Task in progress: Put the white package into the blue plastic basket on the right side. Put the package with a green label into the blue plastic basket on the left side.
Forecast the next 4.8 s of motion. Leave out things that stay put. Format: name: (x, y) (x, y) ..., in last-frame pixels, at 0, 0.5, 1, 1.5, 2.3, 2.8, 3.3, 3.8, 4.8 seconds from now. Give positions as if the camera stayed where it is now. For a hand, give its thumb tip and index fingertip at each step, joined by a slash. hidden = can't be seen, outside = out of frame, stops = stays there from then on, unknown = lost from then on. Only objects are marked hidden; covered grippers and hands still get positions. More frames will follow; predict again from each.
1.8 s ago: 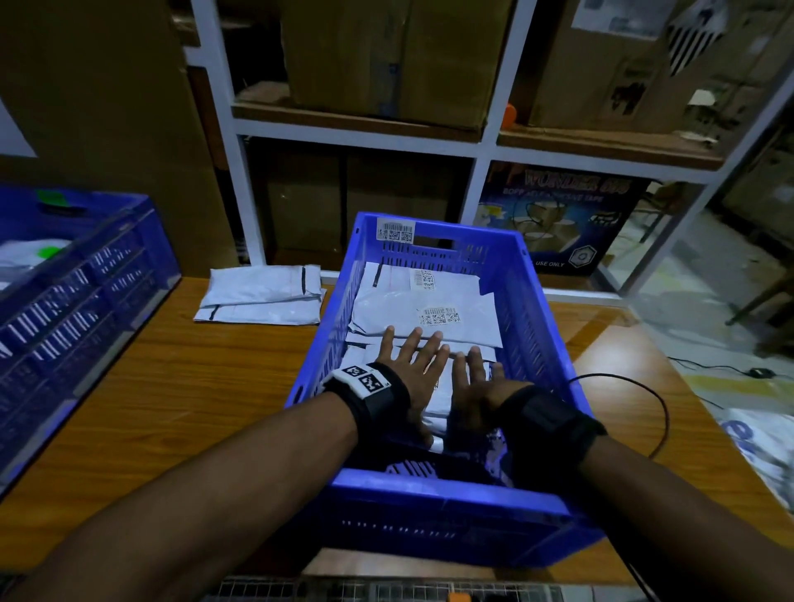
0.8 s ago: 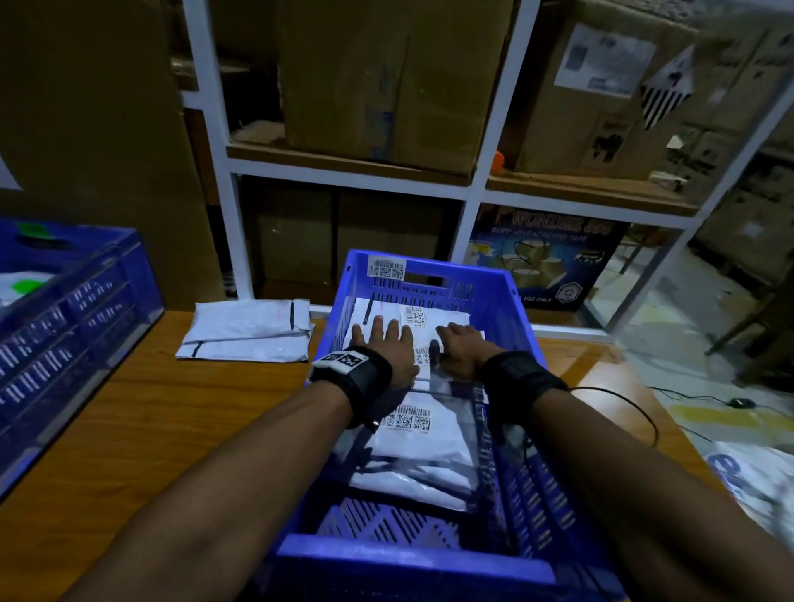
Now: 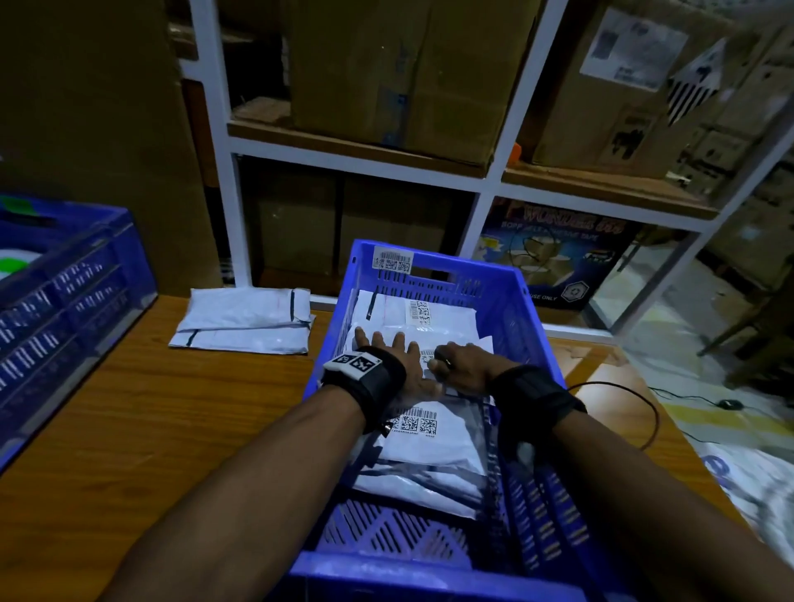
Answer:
white package with green label: (247, 307) (247, 307) (247, 307) (247, 307) (247, 307) (241, 304) (243, 304) (220, 273) (73, 244)
left hand: (442, 386)/(411, 338) (438, 382)/(412, 336) (433, 280)/(428, 260) (308, 273)/(297, 248) (198, 310)/(200, 266) (216, 327)/(219, 292) (221, 324)/(224, 290) (183, 272)/(194, 259) (47, 256)/outside
right hand: (433, 367)/(448, 374) (430, 374)/(443, 370) (460, 287)/(468, 298) (353, 258)/(386, 269) (220, 304)/(240, 287) (258, 332)/(262, 286) (253, 311)/(257, 295) (235, 278)/(258, 273) (93, 217)/(138, 247)

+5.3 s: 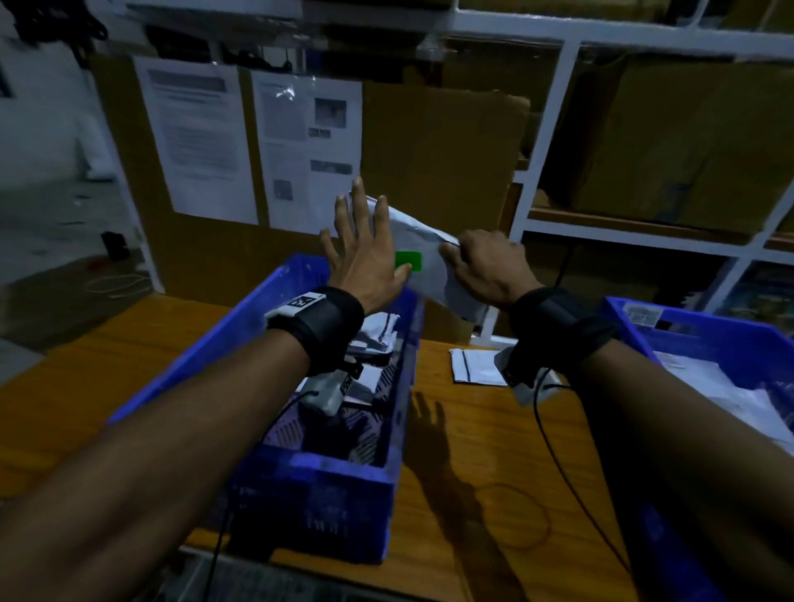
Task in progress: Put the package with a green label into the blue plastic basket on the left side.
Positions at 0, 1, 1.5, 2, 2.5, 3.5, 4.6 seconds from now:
white package with green label: (419, 261) (347, 245) (337, 321) (331, 351) (332, 371) stops
left hand: (408, 266)/(381, 198) (319, 277)/(312, 285) (318, 325)/(332, 299) (312, 342)/(314, 321) (312, 387)/(313, 349) (325, 408)/(321, 364) (316, 408)/(321, 368)
right hand: (444, 242)/(464, 264) (317, 299)/(339, 259) (333, 324)/(342, 301) (326, 372)/(341, 348) (324, 396)/(351, 392) (329, 383)/(351, 352) (311, 400)/(333, 363)

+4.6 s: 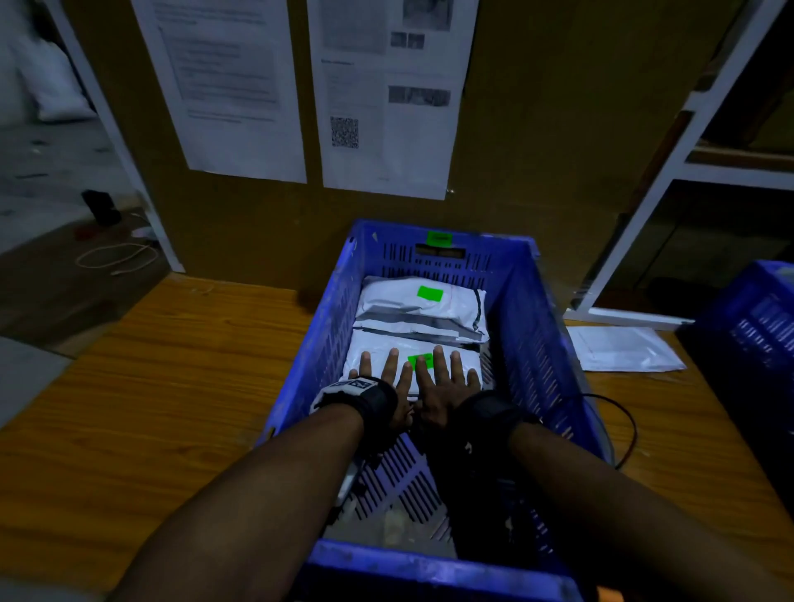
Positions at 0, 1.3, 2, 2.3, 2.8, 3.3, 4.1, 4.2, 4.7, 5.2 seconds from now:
white package with green label: (622, 349) (622, 349) (622, 349) (622, 349) (620, 347) (611, 352) (607, 358) (609, 359) (620, 347) (666, 319)
left hand: (410, 417)/(404, 365) (477, 288)/(475, 227) (715, 298)/(692, 243) (636, 337)/(623, 283) (612, 376)/(595, 327) (599, 383)/(577, 338) (575, 377)/(586, 340) (602, 379)/(588, 340) (595, 356)/(604, 326) (602, 325)/(630, 259)
right hand: (407, 410)/(421, 360) (478, 277)/(480, 235) (705, 305)/(698, 299) (665, 345)/(657, 329) (615, 376)/(609, 335) (619, 381)/(609, 340) (624, 377)/(612, 350) (625, 378)/(616, 353) (639, 355)/(629, 338) (681, 312)/(681, 324)

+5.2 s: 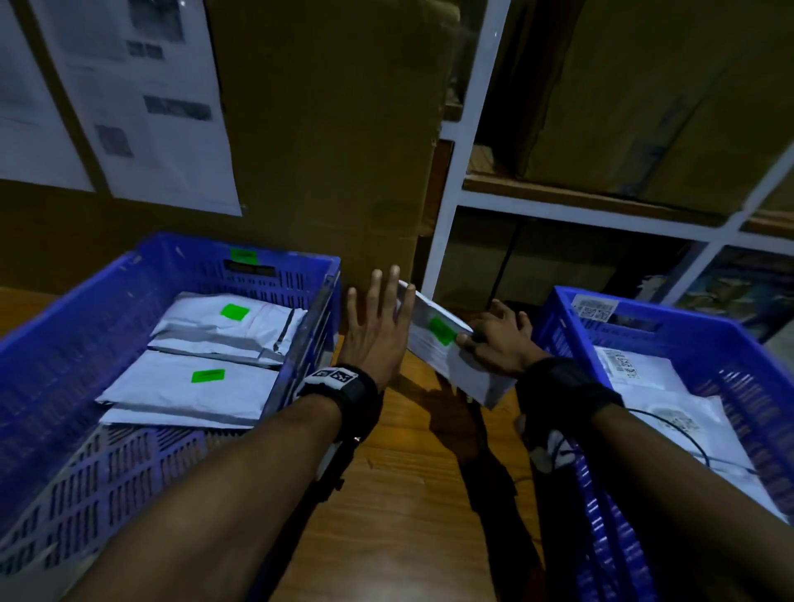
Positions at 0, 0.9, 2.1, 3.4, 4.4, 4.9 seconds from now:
white package with green label: (447, 344) (391, 271) (125, 209) (189, 363) (197, 381) (200, 376)
left hand: (392, 348)/(408, 282) (371, 272)/(351, 178) (149, 247)/(160, 267) (141, 375)/(154, 360) (173, 437)/(185, 362) (173, 408)/(192, 357)
right hand: (459, 337)/(466, 348) (398, 267)/(414, 258) (109, 305)/(132, 270) (216, 382)/(236, 358) (180, 427)/(209, 375) (191, 420)/(212, 368)

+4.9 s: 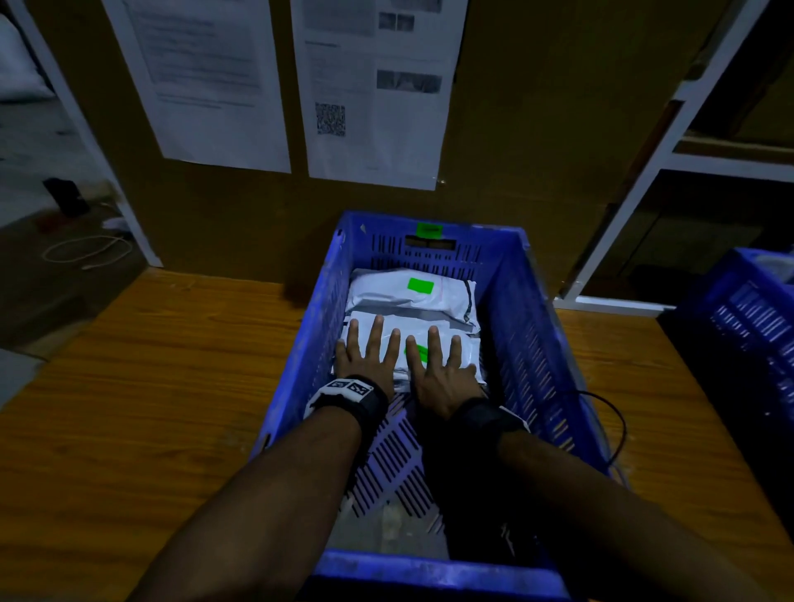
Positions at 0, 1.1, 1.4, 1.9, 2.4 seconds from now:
white package with green label: (409, 348) (417, 362) stops
left hand: (388, 378)/(395, 330) (412, 331)/(391, 288) (424, 333)/(403, 281) (426, 336)/(405, 292) (426, 321)/(406, 273)
right hand: (409, 388)/(415, 340) (422, 326)/(428, 287) (418, 320)/(425, 286) (422, 329)/(425, 301) (425, 296)/(433, 275)

